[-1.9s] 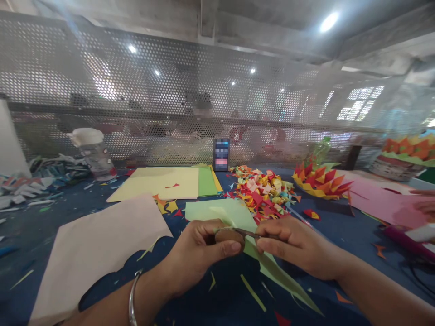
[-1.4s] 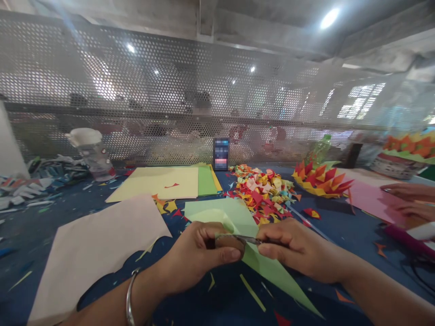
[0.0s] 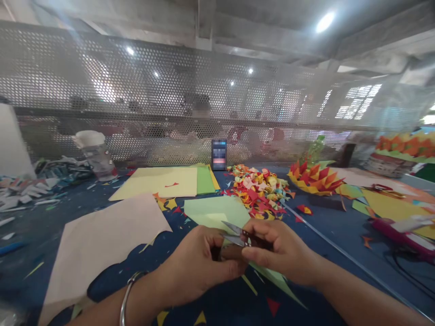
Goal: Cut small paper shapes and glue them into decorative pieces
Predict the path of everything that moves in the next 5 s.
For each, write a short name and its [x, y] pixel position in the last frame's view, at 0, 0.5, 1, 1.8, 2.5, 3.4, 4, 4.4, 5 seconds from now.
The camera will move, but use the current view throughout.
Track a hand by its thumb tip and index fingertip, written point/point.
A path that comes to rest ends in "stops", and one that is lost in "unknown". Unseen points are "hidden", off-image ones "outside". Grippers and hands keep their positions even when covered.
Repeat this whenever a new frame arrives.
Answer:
small scissors: [245, 238] [250, 226] [250, 225] [252, 233] [252, 233] [251, 231] stops
large brown cardboard disc: [232, 254] [234, 234] [225, 224] [232, 233] [230, 235] [228, 231] stops
light green paper sheet: [235, 226] [231, 218] [238, 221] [241, 222] [246, 242] [238, 253] stops
left hand: [246, 266]/[220, 271] [243, 236]/[243, 241] [233, 225]/[235, 231] [242, 238]/[246, 245] [239, 240]/[243, 247] [237, 236]/[238, 238] [236, 236]/[238, 237] [237, 237]/[238, 238] [234, 236]/[229, 239]
right hand: [243, 251]/[246, 250] [243, 238]/[249, 239] [250, 234]/[256, 244] [254, 239]/[265, 254] [255, 239]/[266, 254] [255, 236]/[263, 254] [254, 237]/[266, 253] [255, 236]/[265, 254] [253, 236]/[266, 249]

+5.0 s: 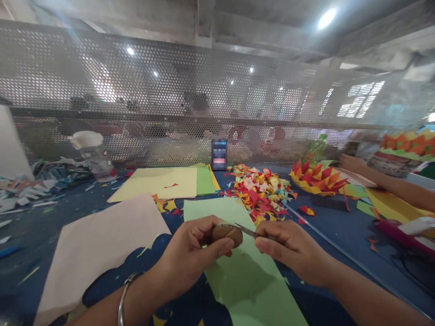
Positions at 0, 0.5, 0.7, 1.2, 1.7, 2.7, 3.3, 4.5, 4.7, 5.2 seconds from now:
small scissors: [254, 235] [252, 237] [252, 238] [253, 239] [253, 241] [253, 247] [251, 251] [254, 232] [251, 224] [250, 244]
large brown cardboard disc: [227, 236] [228, 239] [228, 239] [229, 241] [230, 245] [231, 254] [229, 259] [229, 247] [227, 240] [228, 237]
left hand: [235, 241]/[229, 245] [236, 247]/[238, 247] [236, 246]/[238, 245] [236, 249]/[238, 249] [238, 250]/[239, 251] [238, 266]/[239, 273] [235, 269]/[239, 277] [236, 261]/[233, 258] [237, 254]/[230, 254] [235, 236]/[232, 251]
right hand: [254, 241]/[269, 255] [252, 244]/[267, 258] [252, 244]/[266, 257] [253, 246]/[266, 258] [252, 249]/[268, 261] [252, 263]/[268, 265] [252, 267]/[268, 269] [252, 240]/[266, 250] [249, 234]/[266, 243] [243, 251]/[254, 250]

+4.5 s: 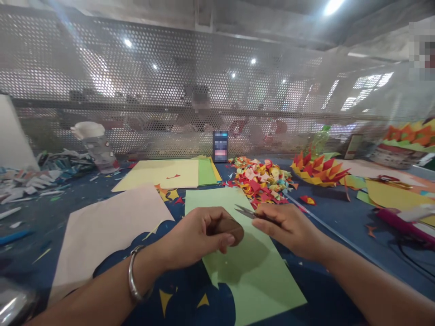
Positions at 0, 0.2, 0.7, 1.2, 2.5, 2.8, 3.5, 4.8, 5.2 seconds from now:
small scissors: [254, 215] [252, 208] [251, 228] [251, 214] [306, 227] [310, 229] [307, 220] hidden hidden
large brown cardboard disc: [230, 232] [228, 225] [229, 222] [226, 214] [216, 245] [216, 245] [202, 227] [195, 219] [214, 216]
light green paper sheet: [237, 250] [237, 250] [237, 250] [237, 250] [227, 243] [226, 241] [211, 215] [201, 210] [201, 210]
left hand: [237, 240]/[234, 238] [238, 234]/[232, 234] [236, 218]/[233, 232] [228, 210]/[230, 222] [194, 197]/[183, 191] [193, 197]/[184, 195] [175, 181]/[173, 180] [203, 225]/[194, 208] [222, 224]/[209, 212]
right hand: [252, 221]/[266, 231] [250, 216]/[266, 226] [243, 234]/[254, 234] [244, 222]/[252, 224] [300, 237]/[312, 234] [312, 241]/[320, 239] [301, 228]/[308, 226] [229, 228]/[233, 227] [228, 228]/[228, 221]

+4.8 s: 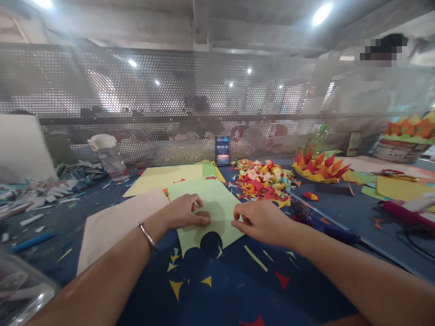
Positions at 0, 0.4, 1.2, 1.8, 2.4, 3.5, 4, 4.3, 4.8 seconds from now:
large brown cardboard disc: [203, 217] [220, 213] [237, 225] [242, 258] stops
round green paper cutout: hidden hidden [201, 218] [202, 219] [231, 213] [236, 211] [234, 211] [232, 215] [236, 217]
left hand: [211, 222]/[201, 208] [229, 219]/[216, 209] [214, 211]/[211, 206] [211, 216]/[204, 214] [242, 208]/[236, 214] [241, 212]/[241, 216] [237, 214]/[240, 217] [231, 222]/[235, 225] [233, 224]/[236, 226]
right hand: [235, 223]/[239, 222] [234, 223]/[234, 217] [241, 238]/[238, 223] [239, 254]/[234, 238] [242, 218]/[238, 221] [243, 212]/[247, 215] [244, 212]/[245, 217] [241, 216]/[244, 220] [246, 222]/[246, 224]

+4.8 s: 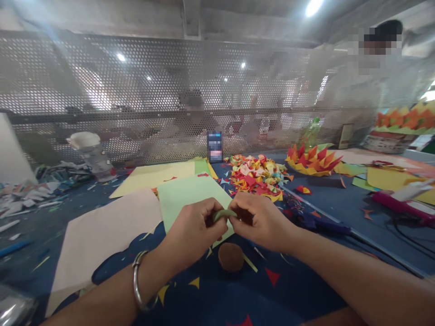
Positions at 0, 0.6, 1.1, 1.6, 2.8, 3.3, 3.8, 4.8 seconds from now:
light green paper sheet: [194, 197] [194, 197] [194, 197] [194, 197] [170, 173] [165, 175] [146, 180] [146, 180]
round green paper cutout: [225, 215] [226, 218] [199, 192] [202, 257] [201, 264] stops
pale pink paper sheet: [106, 232] [106, 232] [106, 232] [106, 232] [106, 232] [106, 232] [106, 232] [114, 229]
left hand: [221, 222]/[224, 225] [224, 223]/[224, 227] [209, 197]/[202, 198] [214, 245]/[206, 255] [144, 168]/[144, 166] [147, 180]/[145, 170] [151, 198]/[136, 191] [149, 194]/[129, 195]
right hand: [234, 220]/[234, 222] [237, 223]/[237, 224] [244, 206]/[238, 208] [250, 189]/[246, 190] [247, 195]/[243, 197] [242, 205]/[237, 207] [240, 207]/[234, 209] [239, 208]/[234, 210]

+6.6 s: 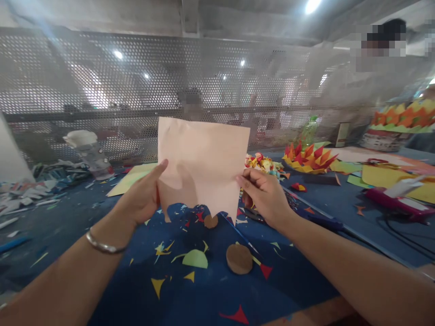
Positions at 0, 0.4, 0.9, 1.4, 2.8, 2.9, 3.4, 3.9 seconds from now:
pale pink paper sheet: [202, 168] [197, 176] [168, 148] [184, 156] [186, 145] [186, 144] [185, 149] [168, 150]
small brown cardboard disc: [211, 221] [211, 221] [210, 221] [207, 215] [215, 200] [215, 201] [216, 203] [208, 195]
left hand: [168, 161]/[177, 166] [172, 187]/[181, 187] [173, 164]/[187, 162] [191, 176]/[204, 174] unknown
right hand: [237, 177]/[240, 186] [235, 179]/[238, 188] [212, 227]/[211, 210] [211, 223]/[208, 207] [221, 195]/[227, 191] [220, 196]/[228, 194] [223, 197]/[229, 201] [261, 218]/[264, 218]

